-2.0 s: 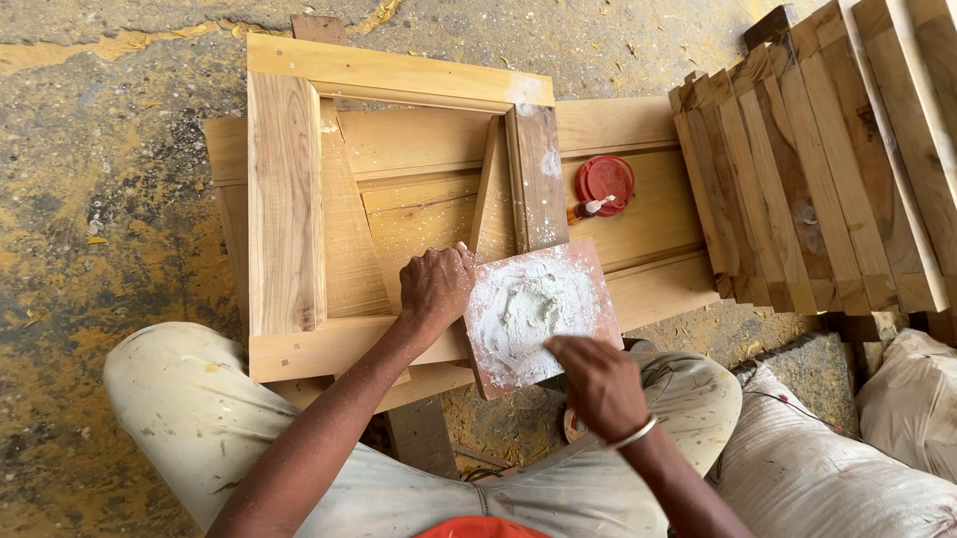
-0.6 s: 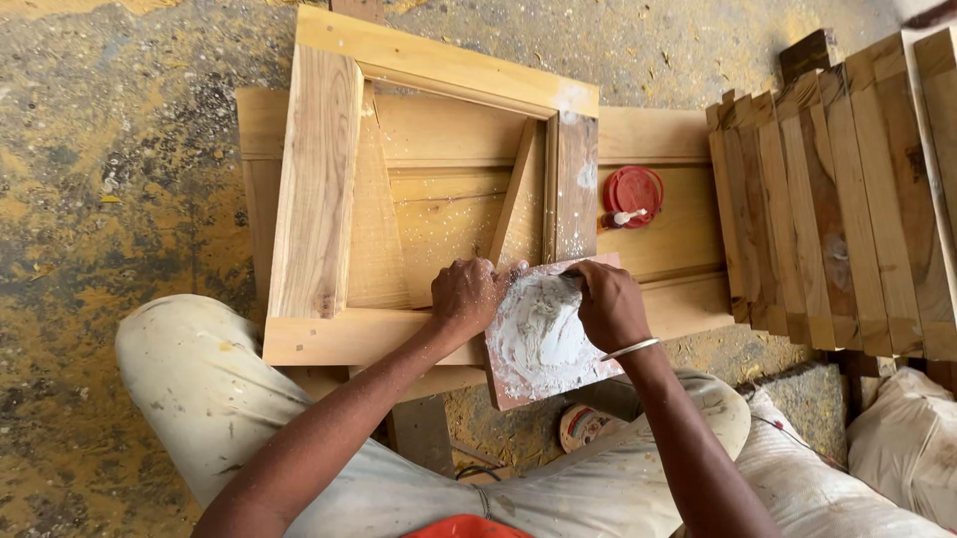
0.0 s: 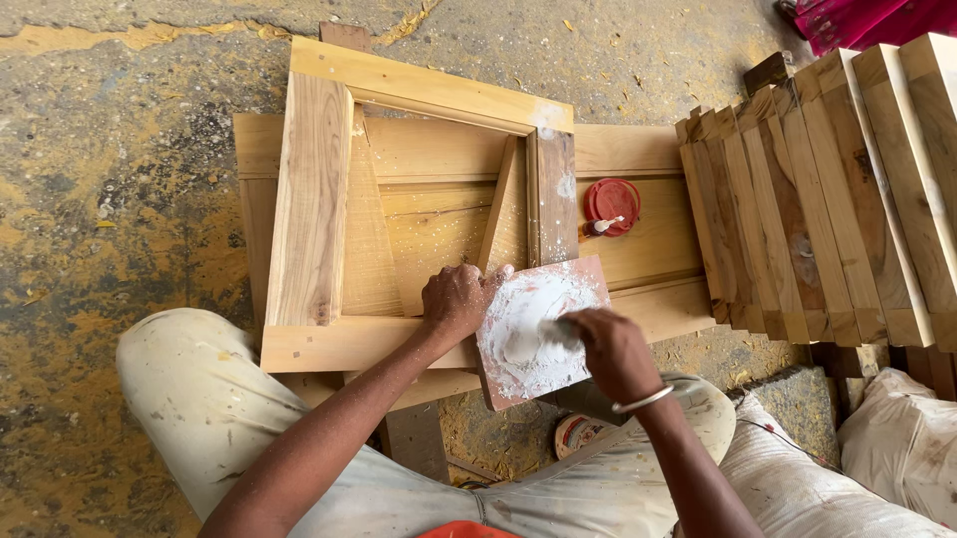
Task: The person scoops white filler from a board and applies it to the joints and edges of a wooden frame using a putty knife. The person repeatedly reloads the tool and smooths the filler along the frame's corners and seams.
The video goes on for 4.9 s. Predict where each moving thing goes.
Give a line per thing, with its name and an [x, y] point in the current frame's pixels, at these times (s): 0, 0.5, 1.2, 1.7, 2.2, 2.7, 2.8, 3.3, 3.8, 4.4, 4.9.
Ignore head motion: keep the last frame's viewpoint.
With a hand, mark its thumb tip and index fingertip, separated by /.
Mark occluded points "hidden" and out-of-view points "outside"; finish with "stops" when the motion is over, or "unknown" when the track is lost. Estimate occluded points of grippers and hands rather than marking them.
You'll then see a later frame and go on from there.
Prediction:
dark flat putty knife: [561, 330] [536, 372] [536, 287] [561, 329] [552, 319] [583, 286] [567, 285] [610, 307] [582, 345] [544, 372] [590, 347]
left hand: [503, 274]/[475, 290] [503, 272]/[474, 276] [501, 265]/[474, 272] [501, 270]/[471, 295] [497, 272]/[468, 272] [499, 264]/[473, 281] [499, 268]/[473, 285] [486, 271]/[472, 272] [494, 269]/[466, 290] stops
right hand: [581, 321]/[562, 323] [557, 373]/[542, 363] [553, 281]/[534, 286] [589, 332]/[554, 330] [583, 311]/[558, 308] [602, 295]/[591, 278] [583, 298]/[560, 279] [616, 310]/[606, 304] [587, 345]/[583, 353] [541, 363]/[543, 379] [585, 343]/[589, 324]

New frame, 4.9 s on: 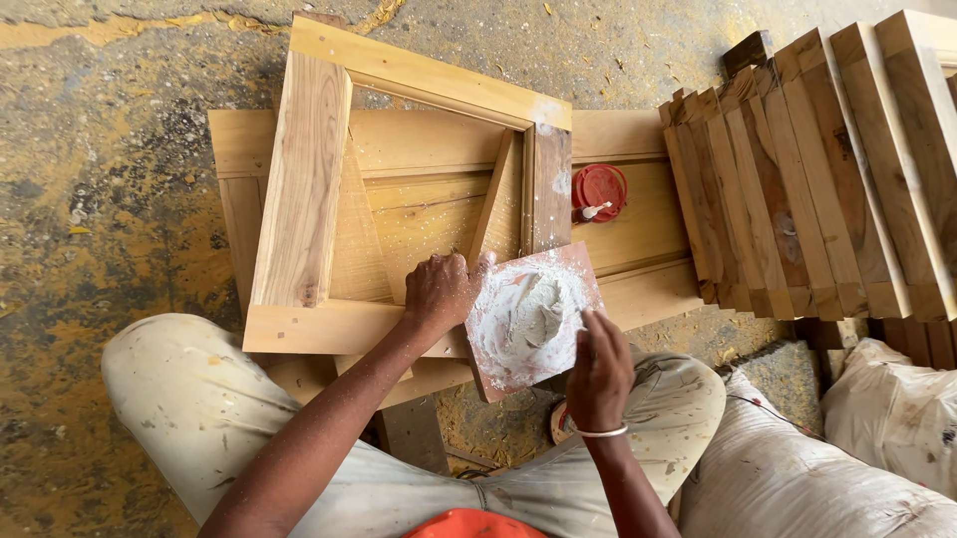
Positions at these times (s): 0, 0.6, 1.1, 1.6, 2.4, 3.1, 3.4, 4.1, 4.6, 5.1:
dark flat putty knife: [586, 336] [564, 356] [492, 291] [547, 366] [626, 295] [600, 305] [518, 300] [512, 361] [561, 320] [572, 275]
square reddish board with white filler: [534, 320] [538, 331] [541, 324] [538, 327] [554, 306] [539, 309] [532, 319] [536, 317] [539, 320] [530, 318]
left hand: [487, 260]/[457, 279] [472, 245]/[451, 258] [467, 275]/[462, 281] [467, 276]/[457, 274] [480, 353]/[483, 345] [471, 246]/[449, 251] [475, 254]/[454, 281] [471, 245]/[452, 268] [481, 250]/[458, 267] [497, 261]/[459, 282]
right hand: [581, 333]/[584, 314] [559, 367]/[550, 358] [512, 299]/[484, 298] [544, 381]/[526, 366] [629, 294]/[622, 291] [599, 311]/[594, 296] [525, 302]/[507, 295] [525, 387]/[535, 390] [569, 325]/[548, 320] [577, 275]/[566, 268]

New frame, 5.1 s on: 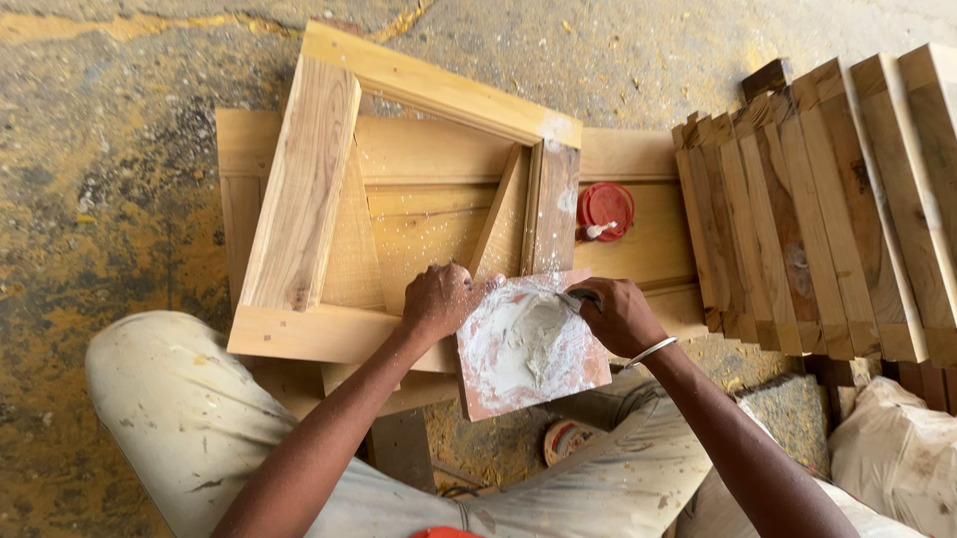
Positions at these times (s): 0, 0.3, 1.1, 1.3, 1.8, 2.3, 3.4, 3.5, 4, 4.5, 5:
dark flat putty knife: [576, 300] [569, 330] [583, 331] [546, 307] [554, 386] [615, 347] [595, 308] [586, 314] [534, 367] [558, 376] [687, 373]
square reddish board with white filler: [531, 344] [528, 339] [533, 328] [532, 327] [538, 323] [545, 316] [541, 322] [541, 321] [541, 324] [536, 324] [550, 324]
left hand: [498, 283]/[458, 302] [497, 275]/[463, 288] [488, 279]/[460, 295] [485, 277]/[455, 295] [487, 272]/[458, 283] [508, 266]/[473, 283] [498, 267]/[475, 284] [497, 268]/[472, 286] [495, 266]/[469, 286] [492, 264]/[466, 281] [508, 271]/[481, 294]
right hand: [581, 301]/[570, 293] [571, 330]/[564, 324] [577, 321]/[577, 322] [539, 330]/[538, 309] [571, 397]/[554, 383] [628, 344]/[620, 341] [608, 312]/[592, 300] [599, 313]/[582, 310] [544, 362]/[527, 359] [568, 386]/[551, 363] [704, 381]/[683, 368]

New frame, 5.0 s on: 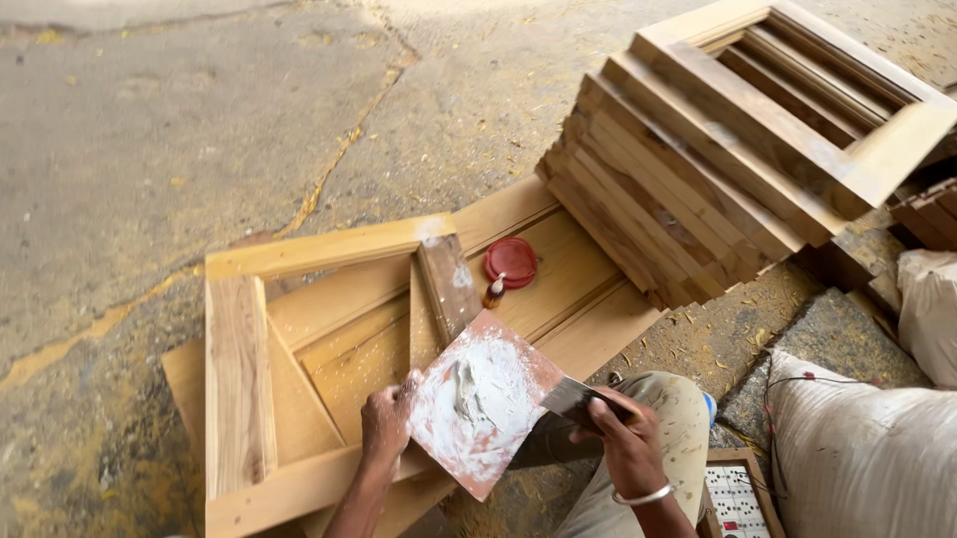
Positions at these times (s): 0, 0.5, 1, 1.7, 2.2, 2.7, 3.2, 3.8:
dark flat putty knife: [580, 402] [682, 368] [668, 362] [669, 382] [684, 376] [656, 370] [665, 381] [624, 312]
square reddish board with white filler: [481, 403] [595, 325] [577, 327] [593, 329] stops
left hand: [415, 377]/[411, 405] [548, 306]/[545, 332] [542, 331]/[525, 330] [636, 376]/[629, 360] [340, 369]/[331, 375] [457, 299]/[434, 250] [415, 431]/[435, 395] [266, 376]/[184, 364]
right hand: [595, 403]/[579, 398] [708, 373]/[697, 364] [694, 367]/[686, 361] [695, 381]/[683, 368] [715, 379]/[701, 373] [691, 370]/[677, 367] [698, 379]/[683, 378] [634, 327]/[619, 320]

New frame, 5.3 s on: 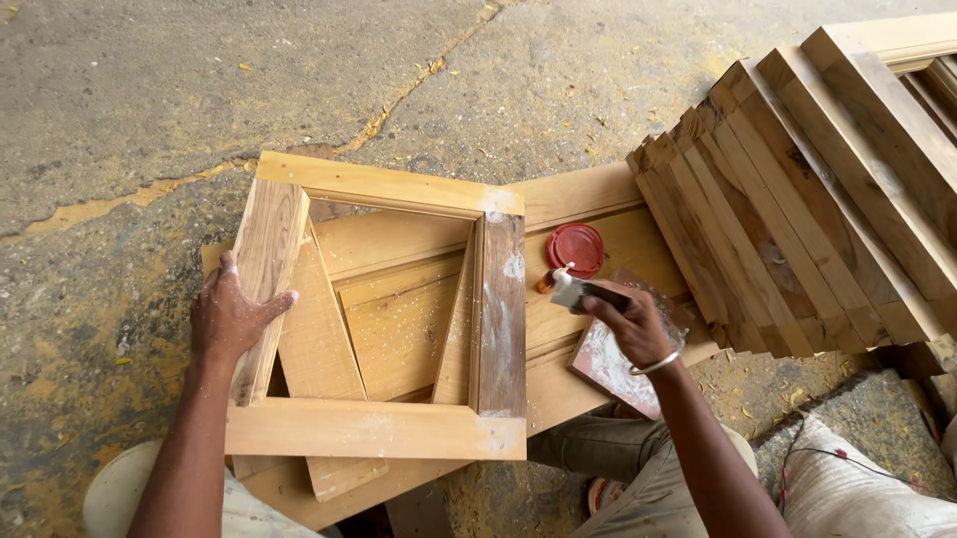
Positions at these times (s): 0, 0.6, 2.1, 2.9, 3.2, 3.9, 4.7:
dark flat putty knife: [586, 296] [513, 327] [496, 333] [535, 362] [522, 300] [525, 297] [517, 268]
square wooden frame: [383, 306] [343, 342] [344, 355] [341, 356] [346, 357] [352, 352] [345, 361]
left hand: [295, 307]/[221, 261] [276, 308]/[220, 245] [287, 306]/[232, 243] stops
right hand: [588, 304]/[577, 297] [547, 356]/[509, 341] [510, 335]/[491, 334] [538, 363]/[525, 367] [537, 307]/[522, 299] [528, 296]/[530, 298] [521, 264]/[524, 268]

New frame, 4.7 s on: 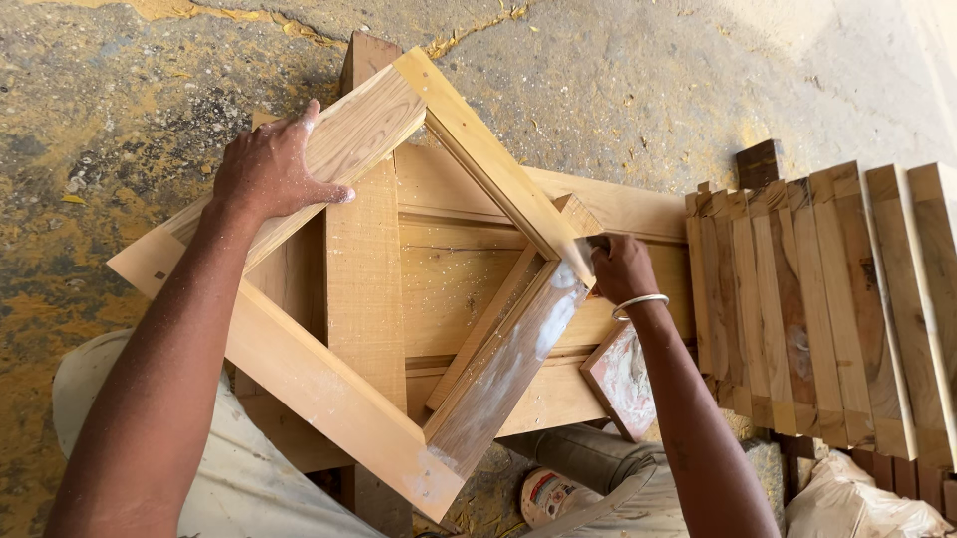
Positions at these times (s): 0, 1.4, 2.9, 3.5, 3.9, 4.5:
dark flat putty knife: [591, 251] [547, 332] [639, 403] [582, 322] [621, 381] [650, 374]
square wooden frame: [374, 276] [368, 260] [400, 255] [400, 255] [399, 252] [405, 223]
left hand: [348, 205]/[308, 97] [342, 186]/[301, 81] [356, 182]/[315, 80] [355, 181]/[313, 82] [346, 186]/[288, 87] [313, 183]/[210, 94]
right hand: [600, 249]/[597, 254] [574, 342]/[554, 324] [633, 401]/[626, 398] [582, 323]/[577, 313] [622, 385]/[620, 371] [652, 379]/[655, 365]

